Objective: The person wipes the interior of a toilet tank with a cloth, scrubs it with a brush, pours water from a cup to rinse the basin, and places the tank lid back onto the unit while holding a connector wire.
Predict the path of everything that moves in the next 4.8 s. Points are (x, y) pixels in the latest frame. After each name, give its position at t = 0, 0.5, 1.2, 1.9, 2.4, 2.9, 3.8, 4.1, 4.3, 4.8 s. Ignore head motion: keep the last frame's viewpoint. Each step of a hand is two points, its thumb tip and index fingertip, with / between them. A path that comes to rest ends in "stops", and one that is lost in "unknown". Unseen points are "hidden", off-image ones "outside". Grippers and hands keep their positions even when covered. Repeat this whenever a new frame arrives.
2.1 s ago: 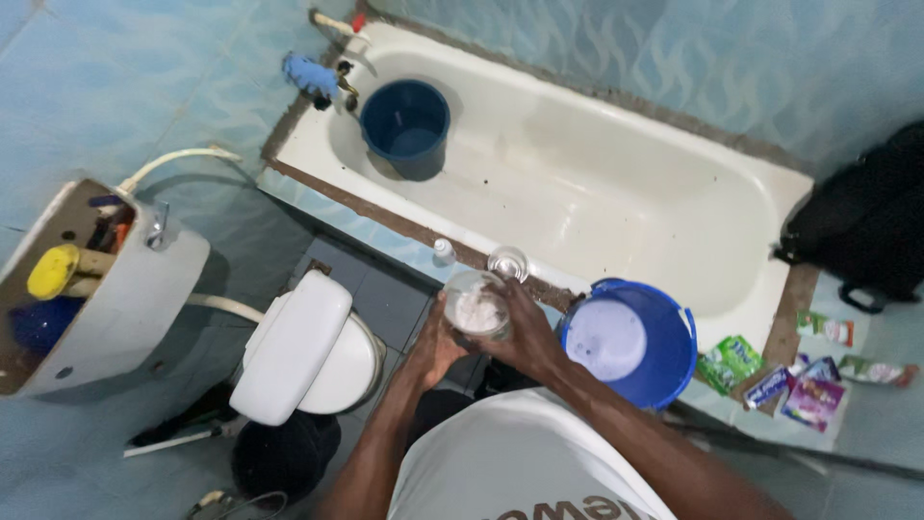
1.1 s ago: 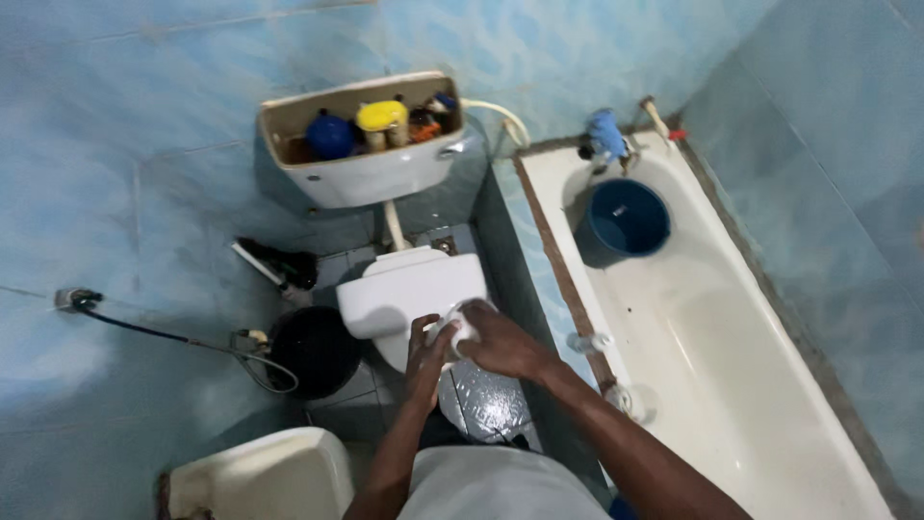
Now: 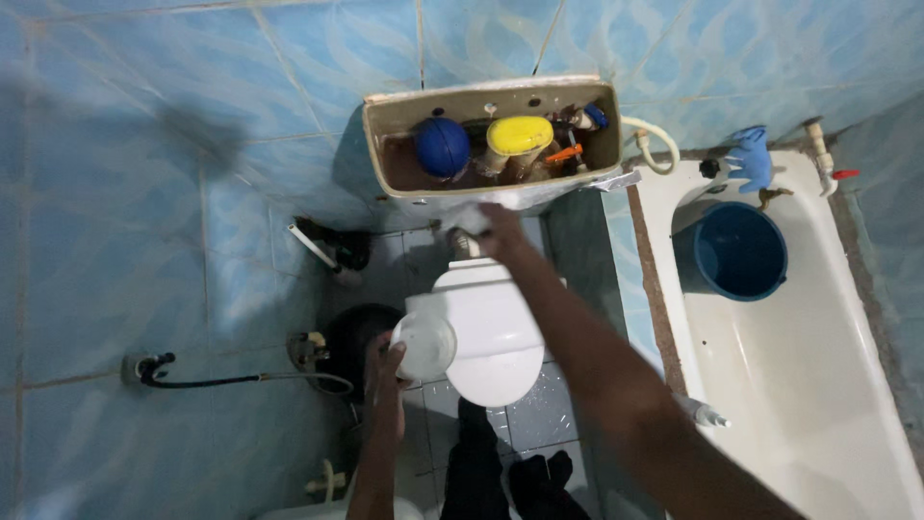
clear plastic cup: (423, 347) (400, 321) (384, 311) (358, 294) (375, 293) (378, 299) (438, 308) (442, 304) (442, 303) (454, 303)
white soapy cloth: (465, 221) (447, 223) (371, 156) (353, 136) (383, 186) (411, 185) (583, 141) (487, 141) (551, 110) (621, 159)
left hand: (398, 346)/(390, 334) (373, 323)/(376, 313) (352, 320)/(356, 308) (328, 301)/(331, 288) (344, 303)/(345, 287) (346, 308)/(351, 295) (408, 309)/(410, 299) (415, 305)/(409, 301) (413, 305)/(413, 292) (430, 302)/(424, 295)
right hand: (470, 228)/(486, 209) (455, 222)/(455, 222) (379, 178)/(368, 139) (376, 144)/(350, 116) (404, 214)/(387, 177) (433, 218)/(408, 186) (568, 153)/(575, 123) (489, 168)/(489, 147) (542, 143)/(553, 108) (620, 180)/(640, 146)

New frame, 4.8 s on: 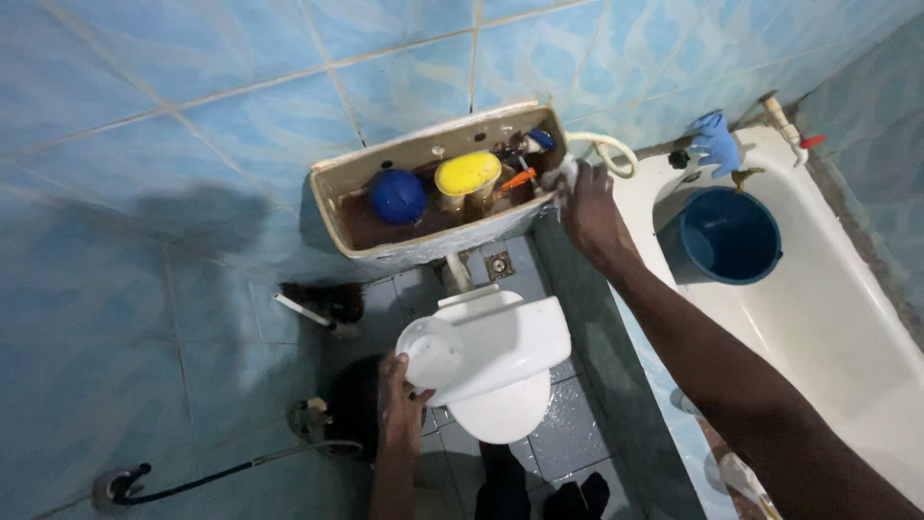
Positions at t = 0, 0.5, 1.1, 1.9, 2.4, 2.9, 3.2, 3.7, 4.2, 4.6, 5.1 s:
clear plastic cup: (429, 352) (441, 348) (442, 351) (446, 355) (483, 327) (509, 305) (521, 314) (583, 340) (664, 370) (695, 353) (684, 350)
white soapy cloth: (564, 176) (556, 142) (548, 129) (583, 159) (565, 132) (569, 140) (605, 152) (654, 308) (668, 370) (695, 354) (681, 351)
left hand: (401, 359)/(399, 349) (414, 356)/(415, 342) (417, 351)/(418, 342) (419, 355)/(420, 343) (460, 324)/(453, 318) (490, 301)/(482, 292) (504, 306)/(495, 298) (568, 337)/(551, 322) (659, 368)/(633, 342) (612, 400)/(600, 385) (516, 431)/(512, 422)
right hand: (568, 196)/(580, 160) (562, 141)/(574, 119) (552, 153)/(550, 118) (589, 163)/(596, 143) (584, 147)/(579, 121) (585, 153)/(572, 127) (617, 160)/(613, 142) (690, 291)/(662, 285) (689, 384)/(692, 368) (715, 361)/(715, 362) (670, 438)/(660, 437)

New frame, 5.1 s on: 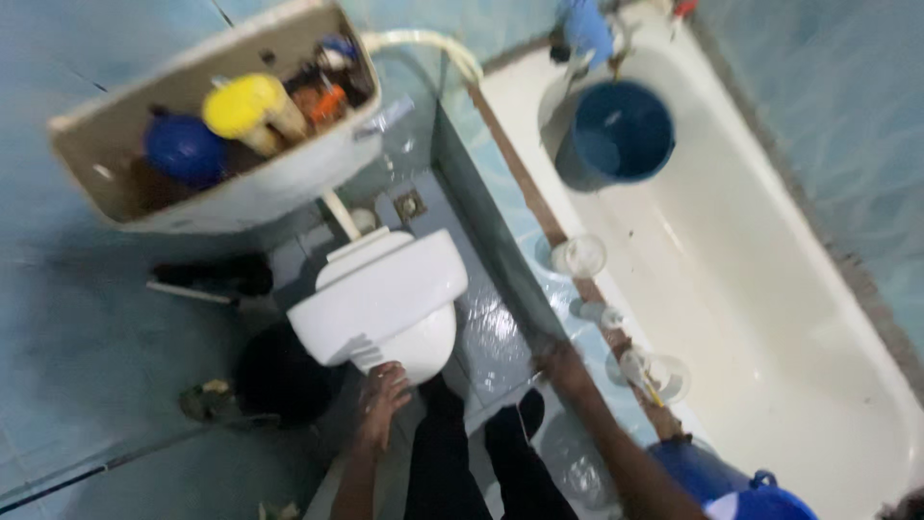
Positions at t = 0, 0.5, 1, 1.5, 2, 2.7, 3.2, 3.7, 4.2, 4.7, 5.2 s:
black and metal water hose: (115, 462) (115, 462) (115, 472) (134, 510) (270, 454) (340, 442) (352, 440) (385, 435) (348, 392) (327, 396) (341, 387)
left hand: (392, 374)/(395, 366) (286, 395)/(290, 377) outside outside (327, 449)/(329, 456) (312, 502)/(298, 507) (334, 487)/(316, 496) (371, 469)/(364, 457) (386, 388)/(380, 372) (357, 309)/(333, 293) (414, 284)/(394, 260)
right hand: (542, 346)/(536, 347) (442, 411)/(430, 394) (335, 415)/(312, 407) (352, 446)/(345, 439) (293, 418)/(283, 424) (415, 393)/(415, 406) (425, 400)/(432, 412) (415, 402)/(417, 414) (389, 390)/(391, 403) (394, 365)/(394, 382) (417, 346)/(418, 361)

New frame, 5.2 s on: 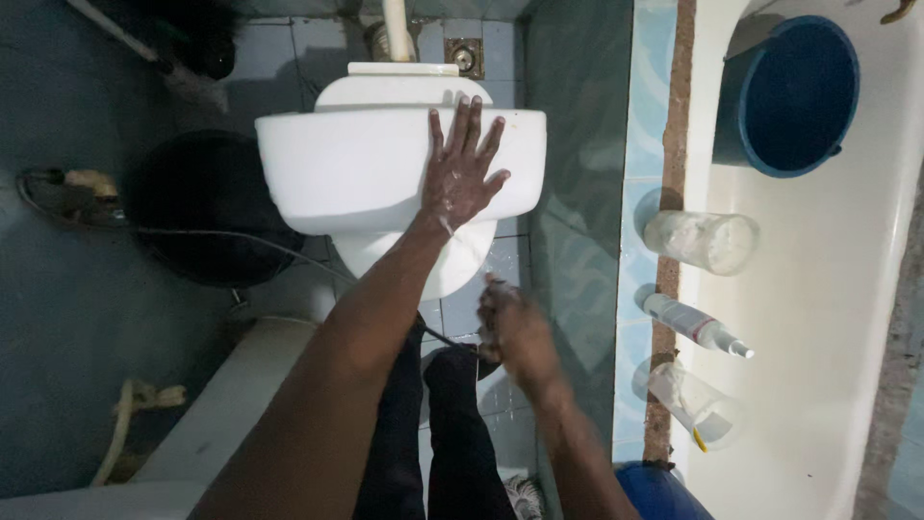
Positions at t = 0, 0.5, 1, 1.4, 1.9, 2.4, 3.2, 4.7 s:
white ceramic toilet tank lid: (401, 169) (401, 169) (401, 169) (416, 161) (416, 168) (414, 162) (414, 140) (420, 186)
black and metal water hose: (321, 264) (335, 269) (298, 262) (275, 237) (305, 261) (340, 263) (343, 262) (352, 267)
left hand: (511, 176)/(503, 120) (518, 223)/(533, 164) (383, 154)/(344, 111) (333, 155)/(280, 149) (317, 173)/(314, 175) (314, 164)/(299, 164) (232, 128)/(256, 123) (313, 191)/(306, 174)
right hand: (500, 283)/(492, 307) (508, 272)/(514, 296) (437, 290)/(438, 319) (412, 299)/(414, 293) (445, 267)/(443, 279) (532, 178)/(532, 199) (591, 120)/(556, 117) (559, 222)/(543, 225)

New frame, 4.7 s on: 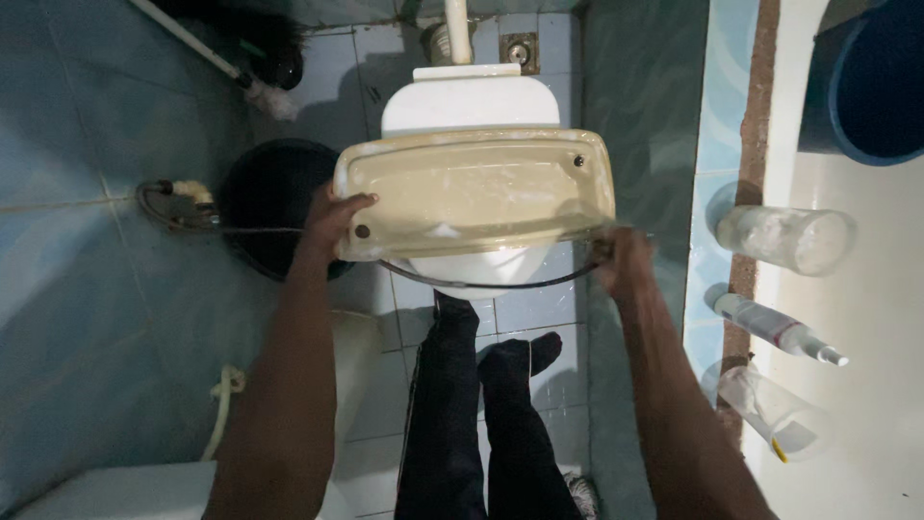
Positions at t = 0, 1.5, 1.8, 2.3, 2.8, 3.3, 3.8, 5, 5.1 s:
black and metal water hose: (404, 273) (337, 258) (335, 252) (430, 282) (422, 287) (342, 249) (405, 327) (322, 240) (324, 238)
left hand: (373, 199)/(365, 183) (446, 243)/(433, 206) (515, 254)/(514, 211) (564, 258)/(587, 206) (546, 263)/(554, 218) (448, 244)/(415, 210) (394, 221)/(338, 202) (416, 212)/(401, 167) (410, 208)/(405, 165)
right hand: (611, 228)/(593, 231) (477, 280)/(487, 300) (511, 284)/(522, 305) (564, 296)/(574, 317) (557, 302)/(568, 322) (503, 314)/(511, 334) (467, 299)/(477, 320) (413, 220)/(419, 229) (424, 219)/(431, 229)

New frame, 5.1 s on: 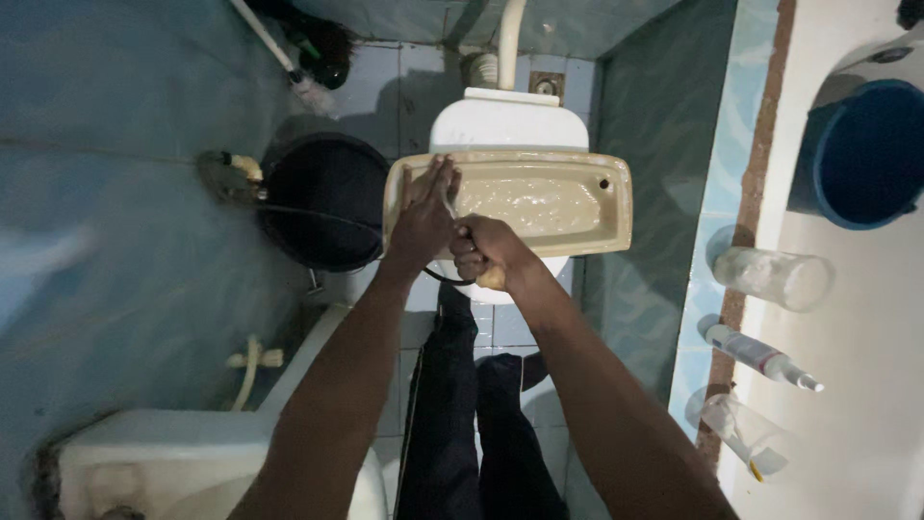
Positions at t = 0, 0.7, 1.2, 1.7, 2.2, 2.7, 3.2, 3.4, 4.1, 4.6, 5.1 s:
white ceramic toilet tank lid: (508, 202) (508, 202) (508, 202) (508, 202) (508, 202) (508, 198) (528, 183) (528, 182) (522, 187) stops
black and metal water hose: (370, 228) (384, 228) (399, 239) (469, 290) (465, 310) (449, 318) (393, 276) (388, 270) (326, 228) (326, 228) (387, 261)
left hand: (451, 210)/(454, 169) (546, 204)/(565, 174) (588, 233)/(626, 193) (594, 267)/(619, 254) (532, 304)/(562, 266) (412, 249)/(375, 234) (411, 236)/(412, 226) (404, 228)/(413, 221) (398, 184)/(403, 197) (388, 171)/(403, 183) (405, 177)/(408, 149)
right hand: (464, 222)/(472, 231) (581, 225)/(591, 240) (627, 257)/(637, 275) (624, 307)/(633, 326) (612, 328)/(622, 350) (525, 333)/(532, 354) (449, 298)/(456, 318) (435, 287)/(442, 305) (393, 248)/(391, 262) (390, 204)/(393, 210) (429, 180)/(423, 188)

